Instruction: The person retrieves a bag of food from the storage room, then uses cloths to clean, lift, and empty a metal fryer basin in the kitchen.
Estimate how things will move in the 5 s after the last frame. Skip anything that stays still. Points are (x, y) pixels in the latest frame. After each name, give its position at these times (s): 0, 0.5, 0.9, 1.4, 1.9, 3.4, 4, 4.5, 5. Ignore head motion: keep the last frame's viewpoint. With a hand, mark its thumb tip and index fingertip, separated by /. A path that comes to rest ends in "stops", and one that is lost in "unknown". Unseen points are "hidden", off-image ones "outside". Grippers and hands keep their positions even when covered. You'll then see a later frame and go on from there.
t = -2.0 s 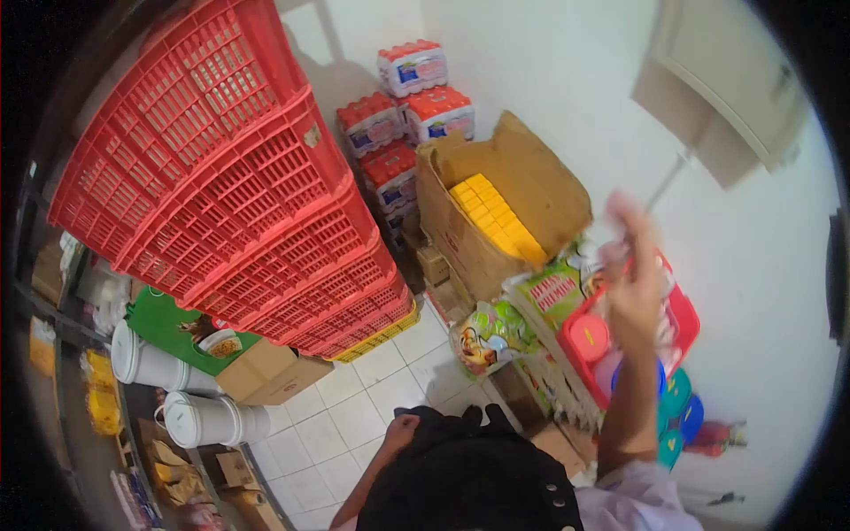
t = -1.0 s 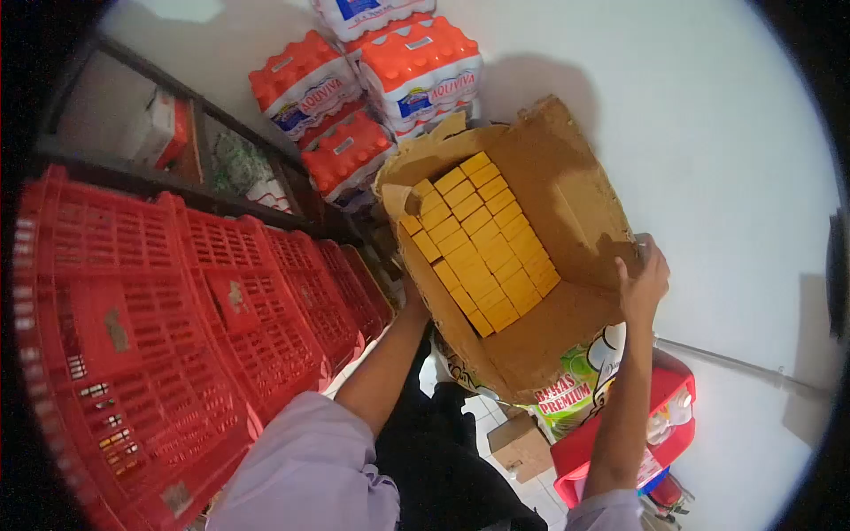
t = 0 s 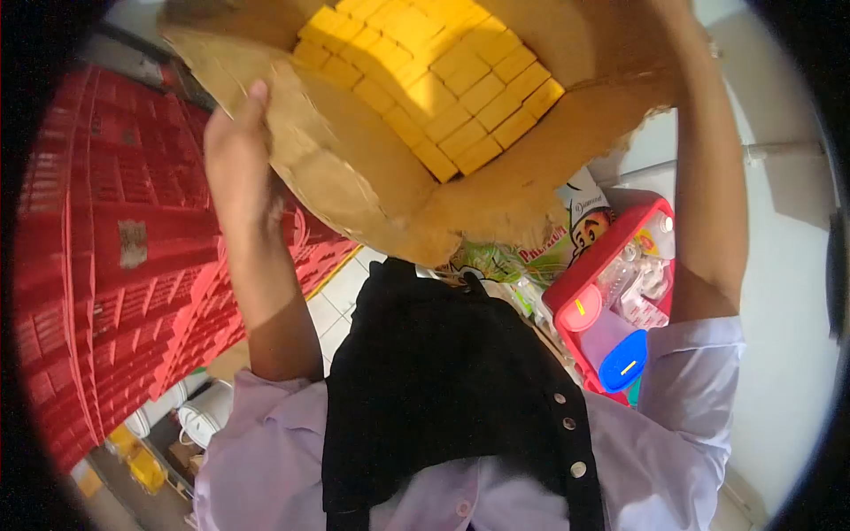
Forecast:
large cardboard box of yellow packs: (432, 106) (447, 80) (499, 70) (430, 178) (388, 279) (342, 416) (379, 282) (378, 269) (370, 273)
small brown cardboard box: hidden hidden hidden hidden hidden (410, 224) (445, 154) (445, 158) (452, 168)
left hand: (261, 83)/(269, 71) outside (290, 6)/(311, 7) (318, 173)/(327, 159) (259, 333)/(249, 304) (322, 377)/(322, 372) (324, 348)/(327, 347) (327, 329)/(332, 329) (334, 335)/(336, 337)

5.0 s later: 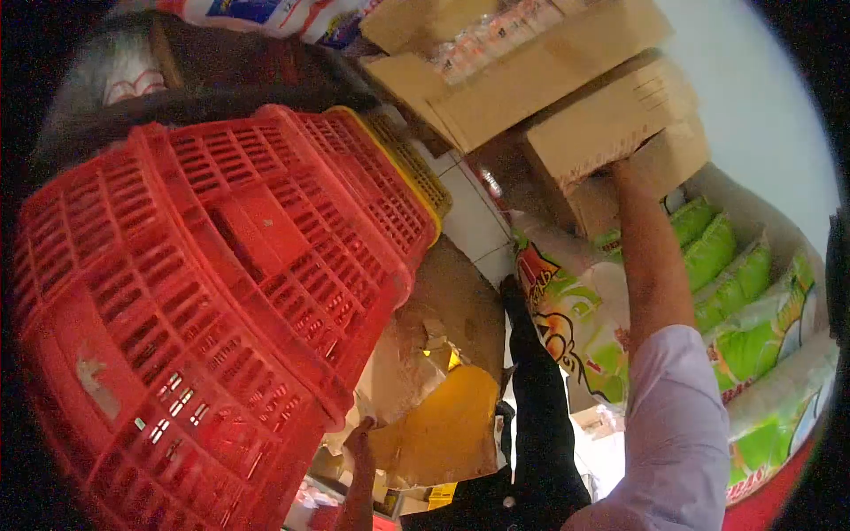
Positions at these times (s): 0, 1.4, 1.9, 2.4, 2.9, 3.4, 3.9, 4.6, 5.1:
large cardboard box of yellow packs: (432, 372) (418, 382) (398, 441) (359, 504) outside outside outside hidden hidden
small brown cardboard box: (614, 143) (634, 179) (634, 179) (634, 179) (634, 179) (634, 179) (634, 179) hidden hidden
clear bag of fried shallots: hidden (639, 175) (678, 396) outside outside (571, 514) outside outside outside
left hand: (365, 427)/(368, 422) (349, 424)/(354, 418) (463, 493)/(450, 475) (422, 522)/(423, 513) outside outside outside unknown
right hand: (595, 136)/(601, 127) (649, 197)/(647, 186) (727, 420)/(739, 412) outside outside (552, 527)/(558, 519) (519, 525)/(522, 515) outside outside

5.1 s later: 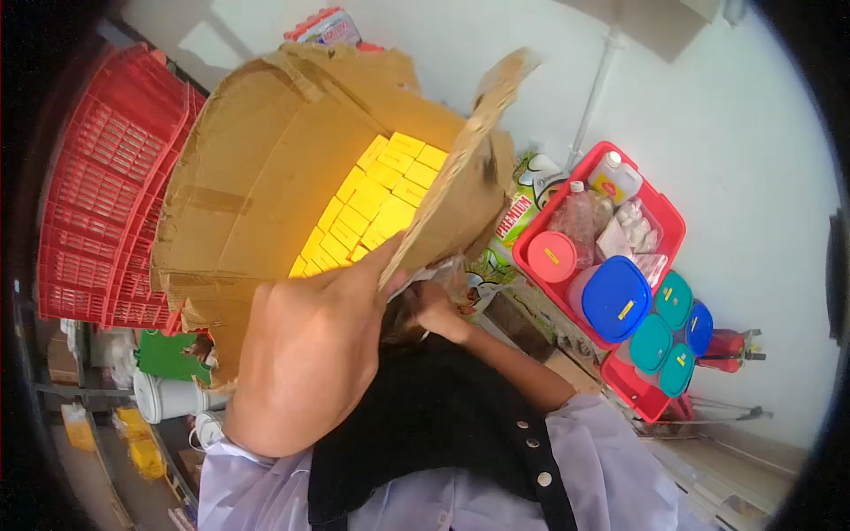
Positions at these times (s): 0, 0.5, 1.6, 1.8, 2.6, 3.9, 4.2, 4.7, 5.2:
large cardboard box of yellow packs: (339, 199) (327, 162) (386, 72) (385, 88) (418, 130) (477, 292) (477, 292) hidden hidden
clear bag of fried shallots: (432, 289) (453, 265) (457, 209) (457, 200) (470, 352) outside outside outside hidden
left hand: (393, 286)/(384, 269) (487, 77)/(485, 80) (585, 77)/(584, 76) (519, 81)/(515, 83) (396, 66)/(393, 64) (519, 443)/(519, 438) (624, 521)/(616, 516) outside (739, 527)/(732, 527)
right hand: (403, 293)/(411, 297) (448, 206)/(452, 216) (455, 178)/(457, 174) (451, 193)/(451, 200) (465, 363)/(465, 376) outside outside outside unknown

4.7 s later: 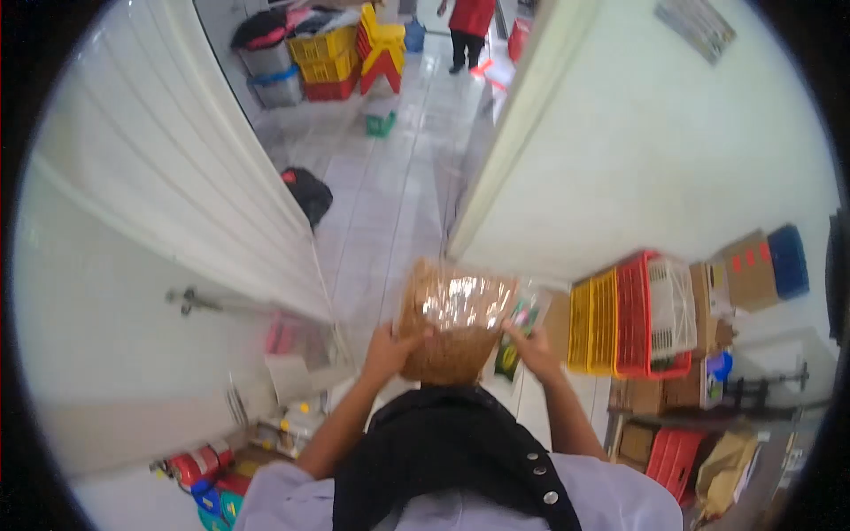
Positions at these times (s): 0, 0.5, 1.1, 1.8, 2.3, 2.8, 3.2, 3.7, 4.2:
clear bag of fried shallots: (462, 323) (320, 143) (336, 53) (352, 32) (415, 45) (444, 35) (457, 12) (485, 9) outside
left hand: (425, 331)/(415, 327) (286, 172)/(306, 176) (315, 68)/(326, 76) (349, 50)/(355, 59) (406, 62)/(405, 70) (433, 46)/(431, 53) (451, 7)/(453, 11) (476, 9)/(479, 10) outside
right hand: (504, 323)/(507, 325) (301, 90)/(322, 109) (331, 16)/(332, 25) (351, 4)/(353, 9) (430, 19)/(429, 25) (460, 15)/(458, 20) (469, 15)/(464, 16) (490, 7)/(487, 8) outside

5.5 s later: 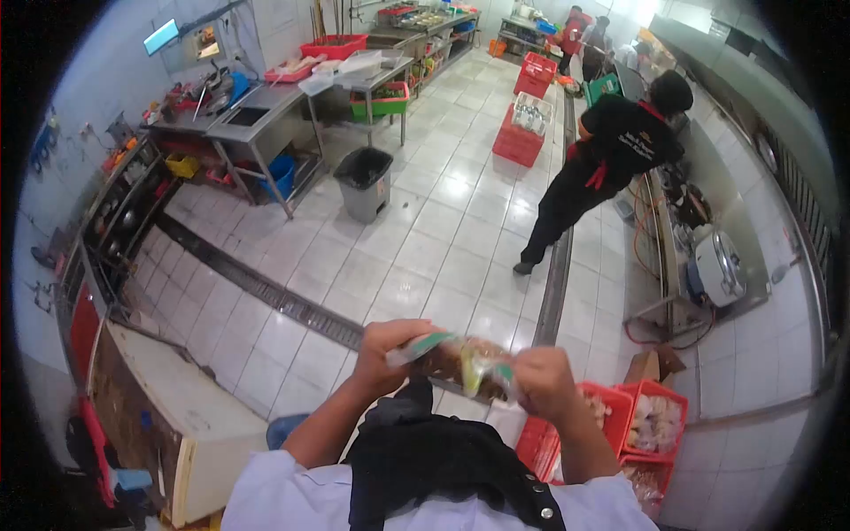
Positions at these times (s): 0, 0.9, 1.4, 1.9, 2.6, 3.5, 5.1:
clear bag of fried shallots: (461, 365) (497, 64) (478, 43) (506, 37) (497, 41) (479, 33) hidden
left hand: (427, 341)/(437, 334) (480, 54)/(482, 57) (462, 32)/(465, 37) outside outside (470, 30)/(469, 30) (469, 59)/(466, 62)
right hand: (514, 375)/(533, 377) (528, 76)/(535, 80) (492, 50)/(490, 55) (513, 40)/(515, 44) (502, 41)/(505, 44) (483, 34)/(485, 37) (470, 41)/(470, 43)

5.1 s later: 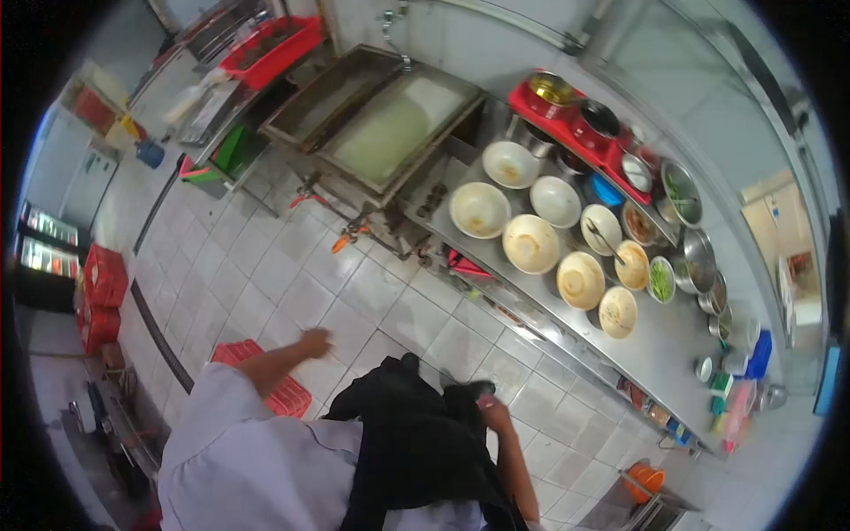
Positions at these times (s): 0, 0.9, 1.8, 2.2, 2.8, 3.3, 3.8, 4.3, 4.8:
thin metal rod: hidden hidden (432, 173) (416, 186) (443, 433) (534, 496) (533, 504) (515, 528) outside
reddish-brown cloth: (634, 394) (634, 394) (634, 394) (634, 394) (634, 394) (634, 394) (635, 391) (592, 457) outside
left hand: (333, 346)/(328, 336) (268, 306)/(273, 311) (250, 249)/(253, 255) (253, 256)/(258, 258) (403, 319)/(398, 317) (560, 398)/(553, 397) (625, 393)/(625, 380) (589, 453)/(588, 453) outside
right hand: (480, 401)/(481, 399) (360, 259)/(371, 266) (417, 197)/(424, 198) (408, 205)/(410, 208) (415, 468)/(429, 467) (495, 520)/(500, 522) (520, 522)/(517, 522) outside outside

